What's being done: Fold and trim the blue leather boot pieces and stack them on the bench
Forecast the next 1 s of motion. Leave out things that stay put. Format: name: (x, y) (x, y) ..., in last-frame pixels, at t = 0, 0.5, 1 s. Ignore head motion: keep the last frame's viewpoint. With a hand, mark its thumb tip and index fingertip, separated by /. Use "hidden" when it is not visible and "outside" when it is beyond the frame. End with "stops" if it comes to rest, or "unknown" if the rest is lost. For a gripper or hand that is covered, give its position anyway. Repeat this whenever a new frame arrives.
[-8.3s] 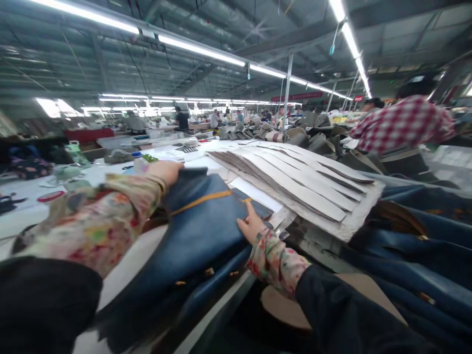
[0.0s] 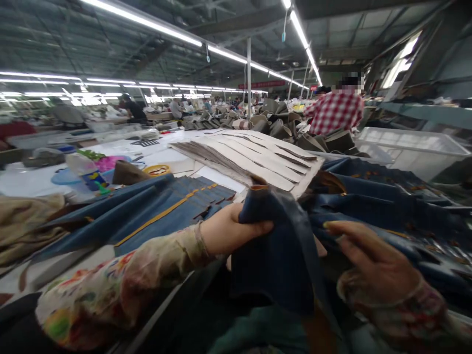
blue leather piece with tan stripe: (277, 251) (227, 190) (49, 201)
left hand: (273, 229)/(275, 226) (133, 106)/(159, 142) (52, 96)/(56, 91)

